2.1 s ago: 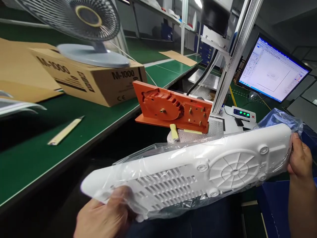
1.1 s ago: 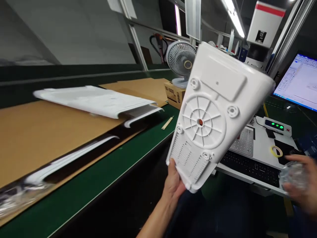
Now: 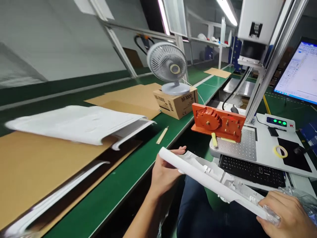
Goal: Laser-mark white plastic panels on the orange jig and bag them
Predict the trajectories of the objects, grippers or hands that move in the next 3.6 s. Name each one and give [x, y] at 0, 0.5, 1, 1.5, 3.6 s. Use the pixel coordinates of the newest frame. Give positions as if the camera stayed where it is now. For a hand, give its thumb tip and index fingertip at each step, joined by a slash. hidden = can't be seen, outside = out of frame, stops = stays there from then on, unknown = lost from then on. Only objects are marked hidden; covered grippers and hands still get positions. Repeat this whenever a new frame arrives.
white plastic panel with vent slots: [215, 182] [186, 187] [189, 159] [215, 131] [219, 122]
clear plastic bag: [287, 208] [302, 222] [270, 217] [247, 173] hidden
left hand: [190, 168]/[176, 155] [151, 159]/[144, 161] [159, 155]/[137, 151] [187, 123]/[176, 116] [195, 115]/[185, 112]
right hand: [263, 209]/[264, 217] [280, 211]/[276, 216] [239, 181]/[245, 166] [239, 143]/[243, 145] unknown

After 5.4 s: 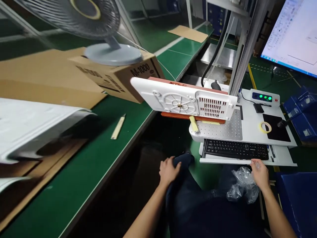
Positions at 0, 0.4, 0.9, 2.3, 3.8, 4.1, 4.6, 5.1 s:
clear plastic bag: [243, 185] [246, 181] [247, 179] [245, 180] [246, 181] [245, 182] [235, 186] [203, 189]
right hand: [251, 160]/[251, 160] [249, 153]/[249, 149] [248, 152]/[248, 148] [248, 154]/[248, 153] [248, 154]/[248, 153] [248, 157]/[249, 156] [233, 161]/[236, 160] [208, 169]/[211, 168]

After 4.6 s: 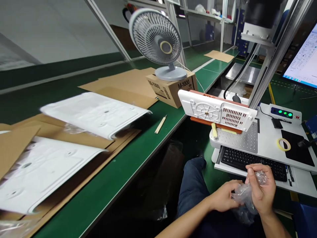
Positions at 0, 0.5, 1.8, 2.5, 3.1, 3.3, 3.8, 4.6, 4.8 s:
clear plastic bag: [248, 198] [218, 192] [202, 186] [202, 189] [206, 190] [206, 189] [207, 187] [208, 189] [213, 190]
left hand: [244, 209]/[245, 195] [218, 194]/[226, 178] [203, 161]/[201, 159] [203, 166]/[201, 163] [207, 167]/[204, 164] [208, 167]/[206, 164] [207, 165]/[206, 163] [211, 168]/[208, 162] [215, 174]/[218, 160]
right hand: [250, 171]/[252, 171] [224, 175]/[226, 175] [241, 171]/[240, 176] [258, 174]/[258, 182] [262, 175]/[261, 183] [260, 175]/[259, 182] [256, 175]/[256, 178] [257, 181]/[258, 180] [251, 178]/[255, 172]

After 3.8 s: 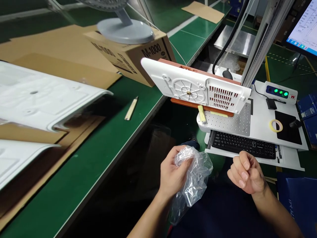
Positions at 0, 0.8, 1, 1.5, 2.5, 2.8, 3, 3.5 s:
clear plastic bag: [192, 180] [193, 182] [197, 185] [205, 199] [202, 196] [195, 191] [184, 183] [194, 173]
left hand: [192, 156]/[190, 153] [196, 158]/[192, 152] [201, 165]/[203, 152] [214, 172]/[223, 171] [211, 168]/[216, 168] [203, 162]/[208, 162] [191, 156]/[195, 154] [184, 163]/[194, 143]
right hand: [248, 171]/[248, 171] [249, 178]/[250, 171] [242, 175]/[246, 165] [240, 167]/[248, 166] [243, 176]/[250, 169] [231, 165]/[239, 163] [216, 164]/[227, 161] [222, 153]/[219, 141]

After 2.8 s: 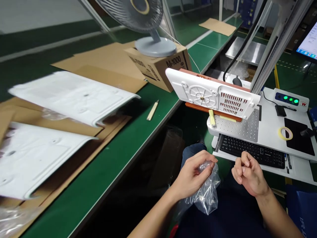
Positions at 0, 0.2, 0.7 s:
clear plastic bag: [204, 190] [195, 181] [203, 173]
left hand: [213, 163]/[217, 163] [202, 156]/[206, 155] [196, 162]/[206, 144]
right hand: [239, 168]/[247, 167] [225, 166]/[234, 165] [230, 156]/[228, 144]

